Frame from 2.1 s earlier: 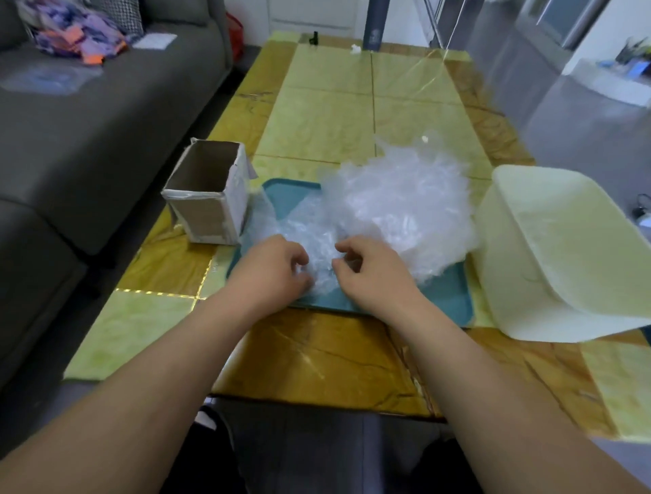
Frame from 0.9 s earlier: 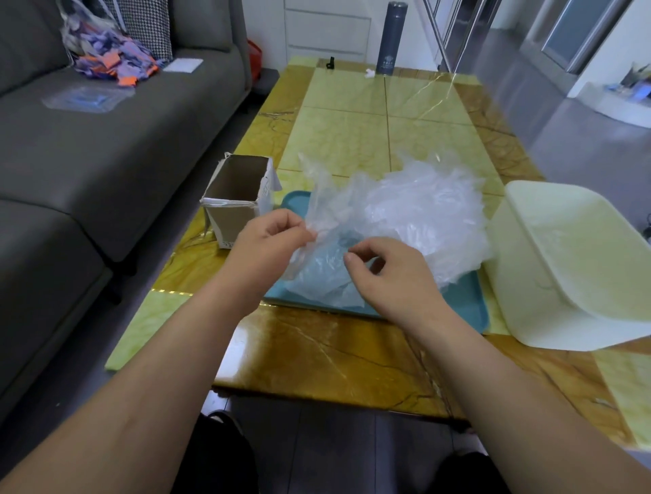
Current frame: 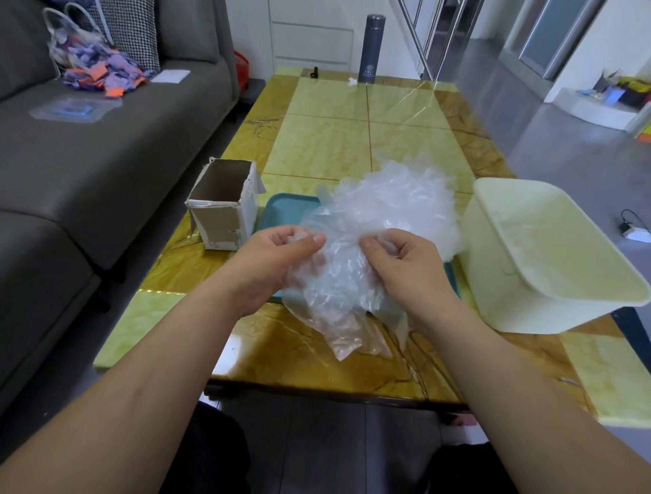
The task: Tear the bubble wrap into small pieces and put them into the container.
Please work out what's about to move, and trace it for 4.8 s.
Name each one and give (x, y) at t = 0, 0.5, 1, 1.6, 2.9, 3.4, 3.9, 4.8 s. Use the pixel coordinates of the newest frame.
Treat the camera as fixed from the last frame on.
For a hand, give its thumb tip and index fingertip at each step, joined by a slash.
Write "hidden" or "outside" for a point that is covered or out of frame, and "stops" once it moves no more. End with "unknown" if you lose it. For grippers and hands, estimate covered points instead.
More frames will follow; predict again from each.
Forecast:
clear plastic glove: (341, 285) (336, 279) (315, 266) (311, 294) (339, 309) (335, 312) (334, 299) (328, 266)
left hand: (324, 241)/(324, 245) (299, 224)/(281, 204) (298, 214)/(297, 219) (298, 230)/(291, 250) (316, 259)/(312, 252) (309, 261)/(301, 255) (314, 252)/(314, 268) (274, 296)/(280, 292)
right hand: (364, 241)/(361, 252) (388, 233)/(381, 236) (351, 278)/(364, 274) (319, 268)/(319, 272) (329, 272)/(326, 274) (330, 262)/(318, 273) (347, 248)/(327, 259) (357, 250)/(349, 260)

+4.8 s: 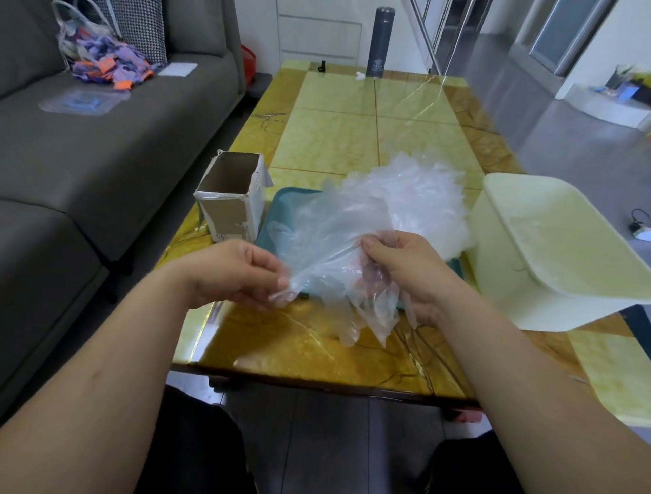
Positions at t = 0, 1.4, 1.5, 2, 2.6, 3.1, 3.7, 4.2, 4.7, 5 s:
clear plastic glove: (336, 260) (383, 237) (414, 216) (567, 204) (532, 239) stops
clear plastic glove: hidden (340, 282) (340, 282) (340, 282) (340, 282) (340, 282) (318, 241) (318, 260) (362, 304) (372, 319)
left hand: (282, 289)/(287, 285) (364, 216)/(372, 226) (393, 199)/(402, 206) (571, 188)/(542, 198) (513, 207)/(521, 216) (422, 195)/(429, 200) (328, 261)/(325, 259) (320, 253)/(328, 262) (342, 255)/(341, 257) (350, 266)/(354, 249)
right hand: (366, 244)/(357, 254) (427, 213)/(421, 226) (457, 199)/(450, 206) (626, 228)/(648, 227) (574, 198)/(583, 195) (525, 206)/(520, 212) (362, 238)/(359, 223) (324, 282)/(309, 237) (369, 245)/(382, 269) (362, 269)/(372, 272)

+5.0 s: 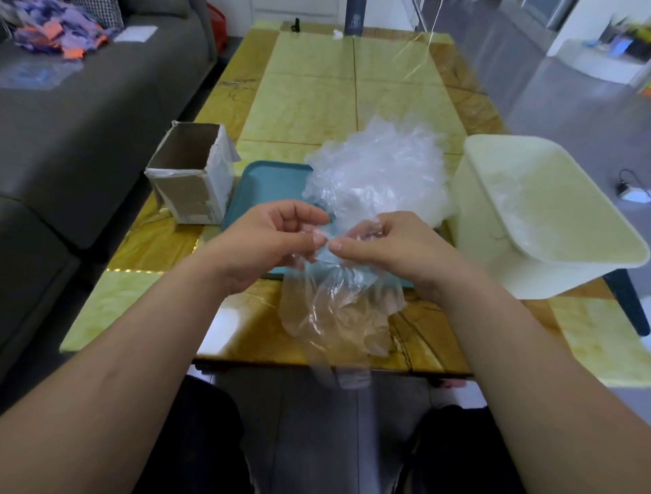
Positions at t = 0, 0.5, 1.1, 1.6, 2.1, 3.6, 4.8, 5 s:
clear plastic glove: (341, 300) (395, 310) (380, 304) (337, 297) (328, 292) (330, 283) (337, 273) (335, 254)
pile of clear plastic gloves: (378, 175) (378, 175) (369, 185) (346, 189) (353, 187) stops
left hand: (319, 244)/(323, 226) (379, 200)/(386, 182) (321, 225)/(330, 234) (267, 200)/(274, 197) (317, 243)/(319, 238) (305, 180)/(311, 220) (320, 256)/(319, 257) (318, 227)/(316, 231)
right hand: (330, 247)/(343, 250) (401, 242)/(400, 256) (367, 236)/(368, 246) (336, 222)/(335, 228) (337, 237)/(334, 238) (356, 243)/(339, 224) (361, 188)/(354, 211) (362, 214)/(358, 229)

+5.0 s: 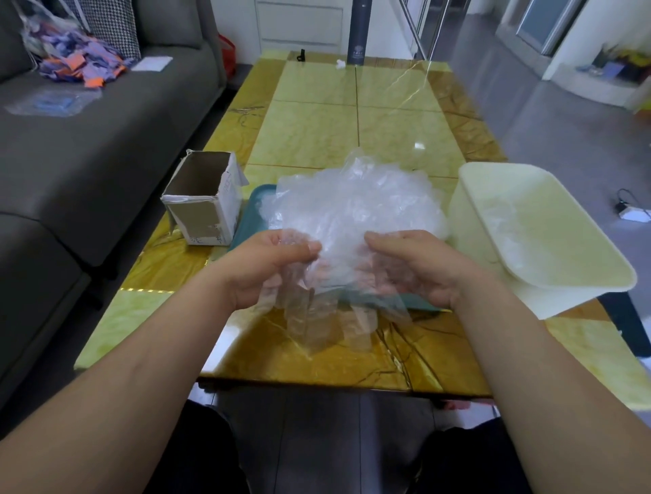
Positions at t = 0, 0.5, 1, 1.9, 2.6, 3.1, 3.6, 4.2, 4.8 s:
clear plastic glove: (338, 275) (420, 217) (530, 214) (512, 224) stops
clear plastic glove: hidden hidden hidden hidden (322, 250) (287, 251) (322, 293) (307, 326) (352, 323)
left hand: (322, 249)/(319, 253) (406, 200)/(419, 200) (514, 191)/(497, 208) (451, 207)/(453, 205) (305, 243)/(306, 244) (293, 220)/(293, 235) (319, 250)/(320, 247) (297, 279)/(287, 277) (327, 276)/(317, 247)
right hand: (362, 237)/(359, 251) (451, 185)/(451, 194) (573, 212)/(559, 226) (492, 213)/(492, 217) (342, 232)/(331, 220) (313, 252)/(311, 210) (334, 257)/(345, 271) (343, 289)/(355, 268) (361, 286)/(375, 274)

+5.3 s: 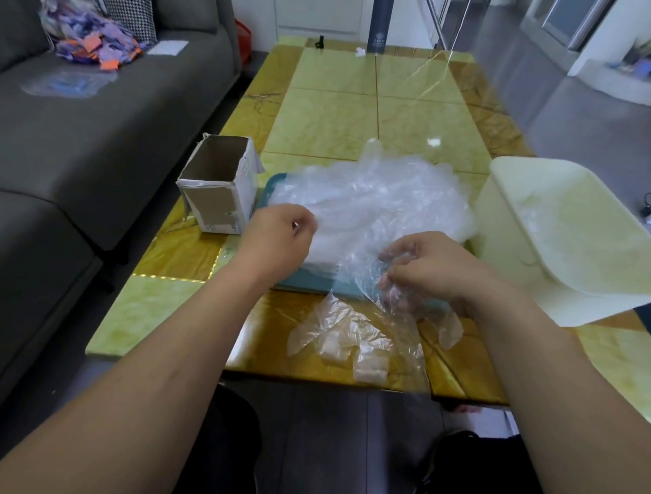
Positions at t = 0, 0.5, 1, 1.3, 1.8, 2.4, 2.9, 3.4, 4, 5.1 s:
clear plastic glove: (371, 321) (366, 328) (366, 324) (368, 320) (354, 304) (392, 240) (349, 271) (352, 300) (351, 297) (352, 277)
pile of clear plastic gloves: (371, 209) (359, 229) (379, 209) stops
left hand: (312, 218)/(314, 227) (313, 215)/(304, 225) (345, 233)/(340, 233) (325, 251)/(329, 253) (307, 182)/(309, 197) (326, 285)/(343, 301) (343, 260)/(354, 227) (356, 212)/(355, 169) (338, 237)/(311, 253) (321, 223)/(328, 243)
right hand: (400, 280)/(384, 263) (384, 283)/(380, 271) (361, 271)/(372, 287) (379, 254)/(375, 264) (360, 244)/(356, 260) (392, 173)/(387, 179) (354, 214)/(335, 230) (352, 250)/(339, 249) (364, 234)/(351, 238) (378, 229)/(371, 244)

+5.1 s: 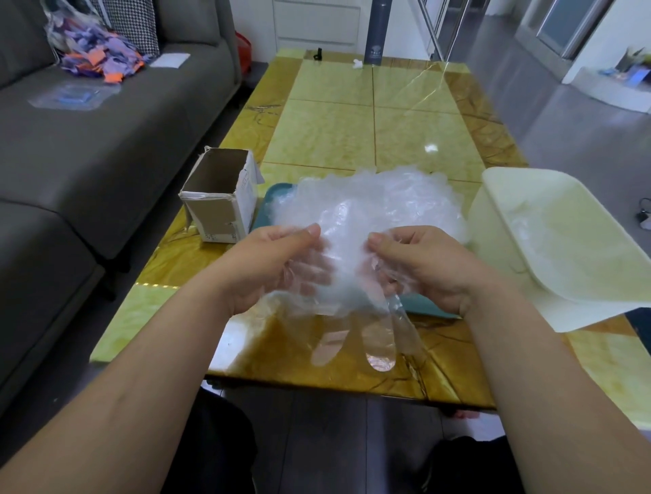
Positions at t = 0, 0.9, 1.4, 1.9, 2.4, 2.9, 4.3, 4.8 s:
clear plastic glove: (348, 285) (337, 267) (413, 207) (573, 214) (551, 248) stops
clear plastic glove: hidden hidden hidden hidden hidden (311, 250) (322, 252) (378, 286)
left hand: (317, 233)/(325, 252) (303, 218)/(315, 236) (379, 200)/(379, 203) (529, 192)/(509, 205) (517, 212)/(520, 218) (446, 214)/(451, 221) (324, 213)/(332, 237) (296, 233)/(292, 243)
right hand: (372, 239)/(366, 253) (361, 253)/(360, 247) (444, 194)/(446, 192) (624, 226)/(634, 214) (546, 203)/(553, 178) (520, 206)/(509, 199) (327, 252)/(353, 250) (372, 234)/(374, 245)

